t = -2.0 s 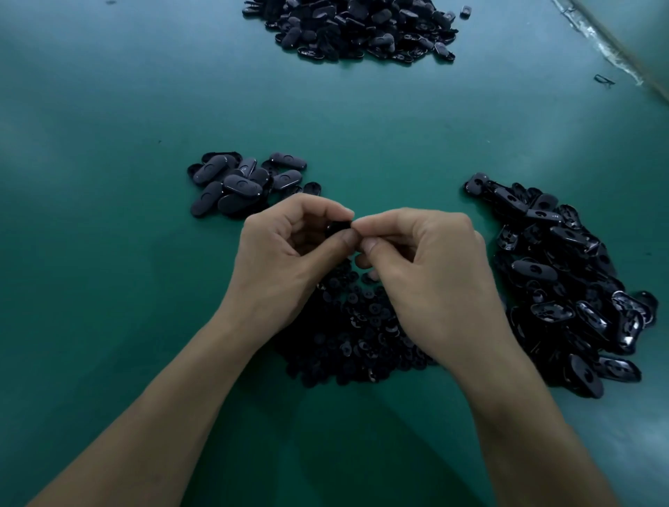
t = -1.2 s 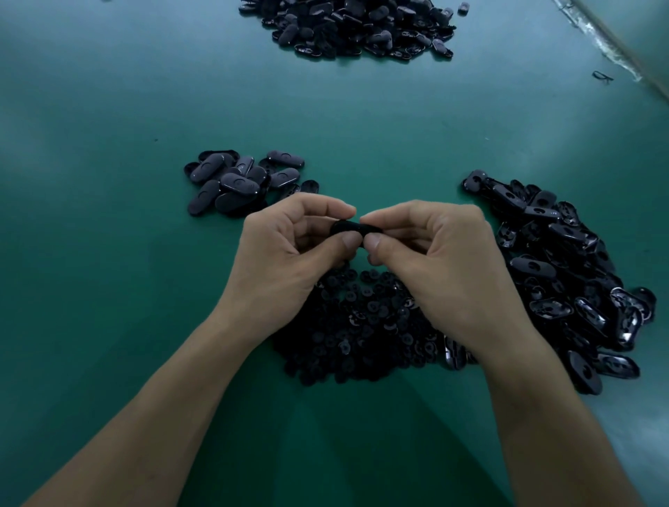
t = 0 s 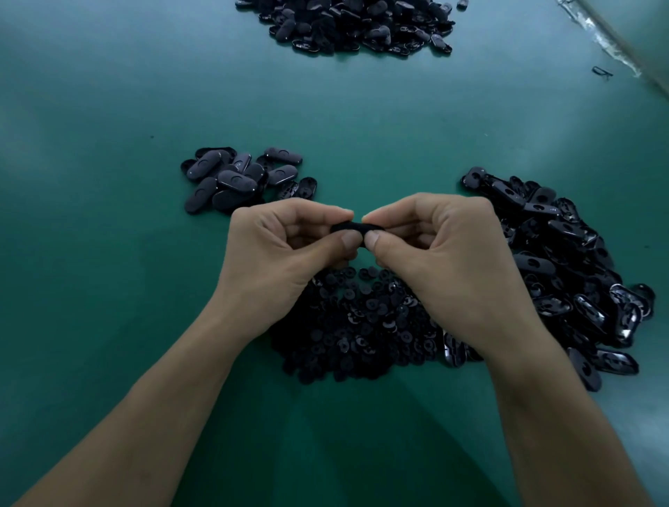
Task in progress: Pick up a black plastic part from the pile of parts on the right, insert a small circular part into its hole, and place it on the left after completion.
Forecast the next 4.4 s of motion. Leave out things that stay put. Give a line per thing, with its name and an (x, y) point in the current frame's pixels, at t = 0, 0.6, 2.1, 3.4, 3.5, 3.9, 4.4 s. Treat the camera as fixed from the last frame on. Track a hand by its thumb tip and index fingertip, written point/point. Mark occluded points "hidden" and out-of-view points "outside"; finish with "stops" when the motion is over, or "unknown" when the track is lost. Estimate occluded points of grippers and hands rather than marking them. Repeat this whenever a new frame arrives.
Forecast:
left hand: (358, 240)/(351, 220) (347, 230)/(338, 210) (323, 205)/(327, 194) (335, 205)/(337, 203) (332, 204)/(334, 199) (330, 210)/(344, 198) (344, 217)/(347, 210)
right hand: (363, 236)/(358, 229) (363, 231)/(351, 210) (453, 245)/(466, 217) (356, 211)/(359, 217) (353, 220)/(347, 238) (358, 225)/(358, 211) (368, 217)/(359, 209)

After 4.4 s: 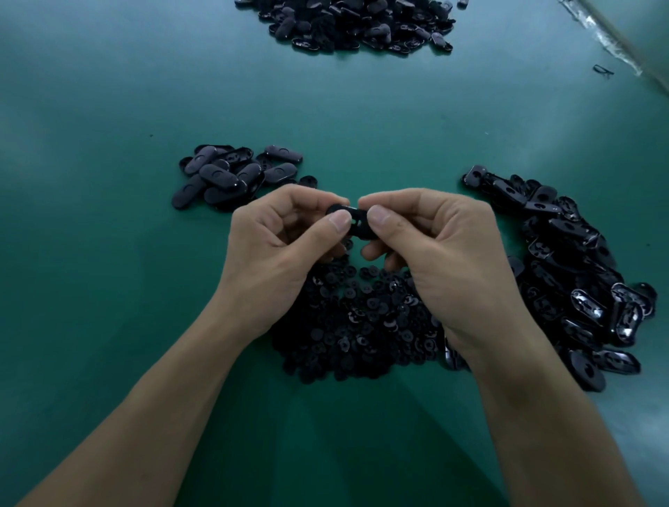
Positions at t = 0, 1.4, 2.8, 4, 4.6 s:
black oval plastic part: (353, 221) (330, 192) (345, 216) (346, 223) (345, 224)
left hand: (345, 215)/(348, 208) (334, 206)/(336, 156) (350, 228)/(355, 206) (352, 233)/(358, 214) (350, 233)/(360, 215)
right hand: (369, 215)/(360, 207) (363, 252)/(361, 256) (348, 233)/(338, 224) (363, 226)/(354, 222) (364, 226)/(347, 216)

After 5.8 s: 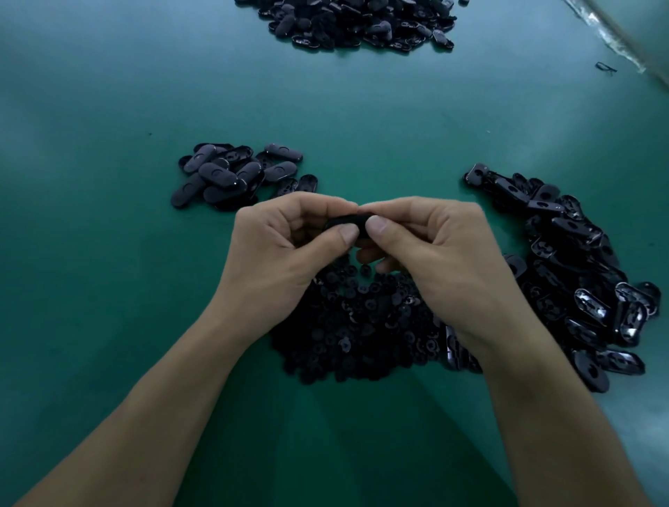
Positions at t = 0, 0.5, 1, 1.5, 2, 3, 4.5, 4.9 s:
left hand: (354, 231)/(355, 211) (354, 234)/(355, 213) (362, 240)/(358, 217) (360, 238)/(357, 213) (358, 239)/(357, 216) (344, 215)/(348, 206) (310, 203)/(315, 195) (314, 205)/(318, 195)
right hand: (366, 225)/(353, 217) (362, 233)/(363, 229) (367, 233)/(368, 241) (368, 231)/(371, 242) (363, 231)/(370, 246) (376, 218)/(375, 233) (455, 266)/(447, 243) (451, 258)/(443, 226)

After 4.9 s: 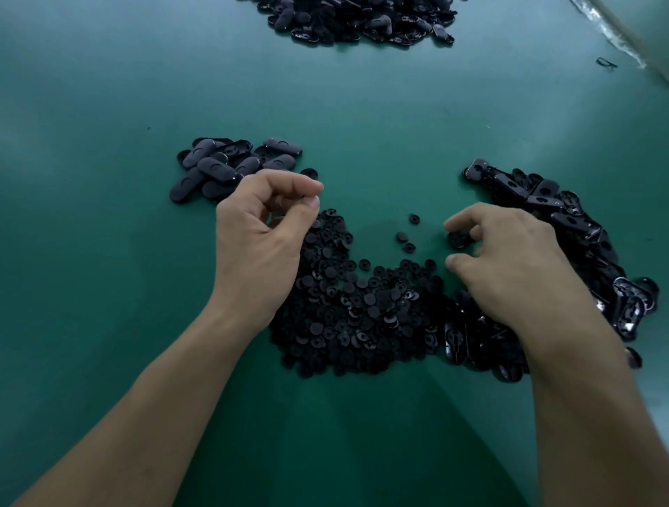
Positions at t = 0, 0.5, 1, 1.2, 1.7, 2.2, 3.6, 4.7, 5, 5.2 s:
black oval plastic part: (460, 239) (441, 244) (385, 227) (377, 217) (370, 225) (345, 200) (354, 214) stops
small black round insert: hidden hidden hidden hidden hidden (359, 286) (395, 207) hidden hidden (396, 199)
left hand: (314, 199)/(317, 190) (319, 201)/(324, 193) (360, 221)/(360, 218) (365, 221)/(366, 213) (369, 226)/(372, 213) (340, 201)/(343, 194) (358, 220)/(355, 220) (358, 221)/(366, 203) (357, 223)/(366, 199) (351, 216)/(362, 195)
right hand: (450, 254)/(442, 222) (430, 244)/(440, 237) (373, 229)/(367, 208) (365, 225)/(377, 210) (370, 202)/(377, 201) (354, 289)/(359, 281) (375, 205)/(387, 191) (373, 202)/(383, 200) (374, 206)/(380, 202) (384, 201)/(388, 178)

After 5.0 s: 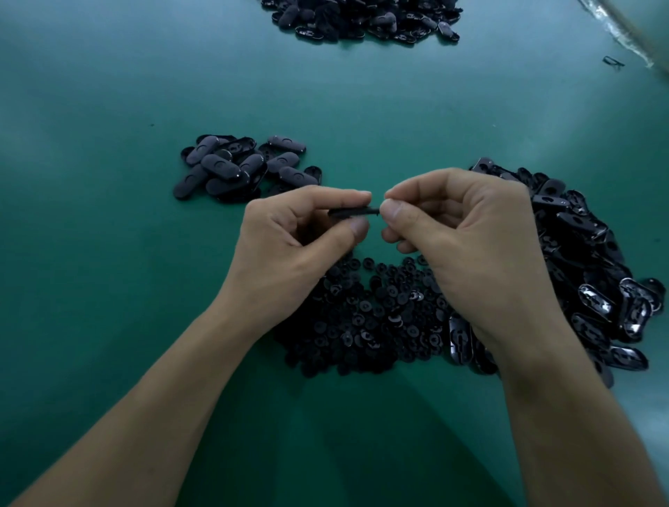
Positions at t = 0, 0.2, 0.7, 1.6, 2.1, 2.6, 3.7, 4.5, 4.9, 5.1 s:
black oval plastic part: (353, 212) (358, 214) (349, 225) (356, 224) (360, 213) (353, 220) (355, 223) (354, 220) (361, 223) (361, 224)
small black round insert: hidden (402, 198) (396, 207) (394, 203) (384, 207) (360, 217) (363, 224) stops
left hand: (362, 222)/(371, 197) (356, 215)/(367, 193) (372, 234)/(361, 218) (362, 213)/(353, 210) (348, 209)/(348, 195) (351, 219)/(352, 209) (355, 226)/(359, 211) stops
right hand: (379, 204)/(385, 201) (389, 199)/(393, 176) (385, 214)/(391, 208) (383, 206)/(381, 204) (376, 214)/(381, 191) (363, 218)/(355, 210) (371, 222)/(357, 220) (365, 223)/(367, 219) (368, 229)/(360, 212) (370, 229)/(364, 213)

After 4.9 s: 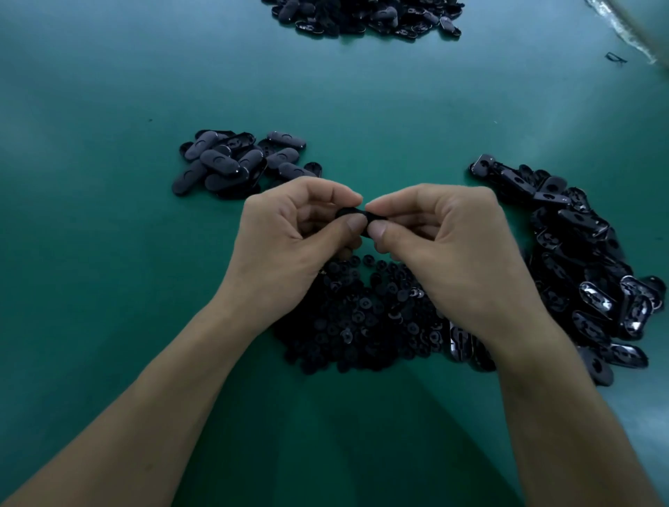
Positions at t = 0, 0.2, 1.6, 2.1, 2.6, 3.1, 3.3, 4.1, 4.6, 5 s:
black oval plastic part: (362, 218) (362, 220) (361, 224) (374, 226) (355, 200) hidden hidden hidden hidden hidden
black oval plastic part: (458, 342) (458, 342) (458, 342) (458, 342) (458, 342) (458, 342) (458, 342) (457, 354) (467, 304) (403, 200)
small black round insert: (364, 218) (364, 220) (365, 223) (375, 225) (356, 200) hidden hidden hidden hidden hidden
left hand: (360, 219)/(359, 203) (361, 221)/(360, 203) (363, 229)/(359, 211) (349, 212)/(355, 198) (342, 201)/(338, 179) (281, 174)/(253, 137) (294, 180)/(281, 150) (313, 186)/(313, 172) (315, 186)/(319, 176) (358, 195)/(357, 186)
right hand: (369, 225)/(361, 208) (370, 225)/(365, 209) (370, 226)/(362, 217) (379, 210)/(362, 214) (391, 216)/(370, 188) (427, 241)/(419, 231) (420, 251)/(417, 234) (427, 347)/(427, 272) (436, 321)/(428, 264) (386, 207)/(393, 188)

